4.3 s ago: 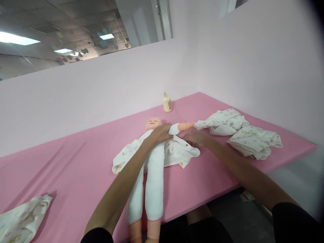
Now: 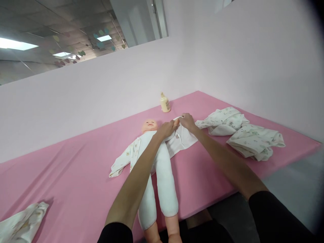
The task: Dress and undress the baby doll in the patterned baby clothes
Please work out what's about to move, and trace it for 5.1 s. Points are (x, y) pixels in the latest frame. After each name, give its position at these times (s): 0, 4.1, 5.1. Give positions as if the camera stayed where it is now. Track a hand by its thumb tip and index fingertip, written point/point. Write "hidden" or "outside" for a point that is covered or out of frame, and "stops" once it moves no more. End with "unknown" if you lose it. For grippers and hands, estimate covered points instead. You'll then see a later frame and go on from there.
white patterned baby shirt: (174, 141) (154, 148) (153, 151)
left hand: (177, 125)/(174, 126) (141, 186)/(139, 170) (134, 142)/(131, 144)
right hand: (181, 120)/(181, 121) (182, 162)/(181, 154) unknown

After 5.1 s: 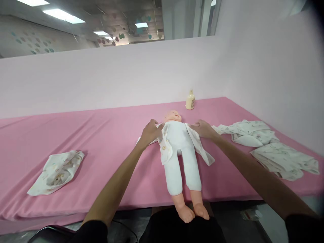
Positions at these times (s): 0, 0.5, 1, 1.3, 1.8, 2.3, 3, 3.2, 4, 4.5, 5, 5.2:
left hand: (165, 125)/(159, 126) (167, 123)/(163, 117) (168, 116)/(164, 111) (175, 113)/(172, 108) (178, 116)/(174, 113) (176, 124)/(173, 121) (173, 151)/(177, 145) (177, 138)/(175, 134) (170, 126)/(171, 124) (168, 123)/(168, 123) (174, 121)/(172, 124) (175, 121)/(173, 124)

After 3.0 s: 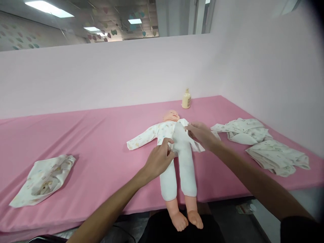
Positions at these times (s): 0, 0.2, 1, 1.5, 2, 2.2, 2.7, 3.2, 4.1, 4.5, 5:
left hand: (170, 153)/(174, 146) (174, 139)/(172, 134) (167, 127)/(168, 125) (164, 123)/(165, 124) (170, 121)/(168, 124) (171, 121)/(169, 125) stops
right hand: (185, 130)/(190, 135) (178, 134)/(185, 139) (177, 123)/(185, 123) (176, 121)/(179, 122) (174, 120)/(180, 123) (173, 121)/(178, 124) (173, 120)/(177, 123) (173, 121)/(175, 124) (173, 123)/(173, 127) stops

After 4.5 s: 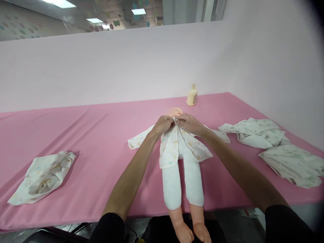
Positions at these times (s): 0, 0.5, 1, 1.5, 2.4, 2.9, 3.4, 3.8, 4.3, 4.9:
right hand: (178, 122)/(177, 127) (178, 123)/(176, 127) (178, 123)/(175, 126) (178, 122)/(177, 126) (178, 127)/(179, 124) (179, 129)/(179, 132) (185, 131)/(186, 132) (186, 126)/(190, 125) (185, 126)/(187, 126) (182, 128)/(189, 126)

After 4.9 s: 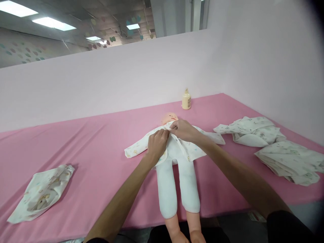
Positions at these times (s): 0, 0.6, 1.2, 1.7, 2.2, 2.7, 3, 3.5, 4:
right hand: (175, 133)/(180, 131) (168, 131)/(169, 131) (165, 132)/(167, 134) (170, 135)/(172, 140) (176, 150)/(172, 142) (183, 149)/(177, 148) (181, 146)/(175, 142) (181, 149)/(175, 142) (182, 141)/(180, 142)

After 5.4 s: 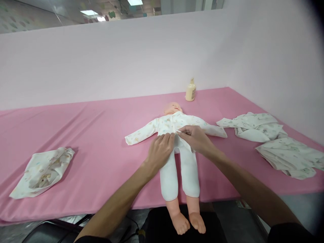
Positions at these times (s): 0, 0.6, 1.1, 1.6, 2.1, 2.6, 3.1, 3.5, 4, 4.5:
left hand: (167, 140)/(173, 136) (169, 140)/(169, 140) (165, 134)/(165, 137) (166, 138)/(169, 138) (169, 139)/(173, 139) (172, 136)/(173, 140) (173, 135)/(173, 141) (170, 136)/(173, 136) stops
right hand: (178, 133)/(177, 137) (178, 135)/(177, 140) (181, 133)/(179, 135) (181, 132)/(178, 134) (179, 132)/(175, 132) (178, 130)/(176, 131) (177, 129)/(181, 136) (179, 129)/(182, 138) (177, 134)/(173, 138) (178, 133)/(171, 129)

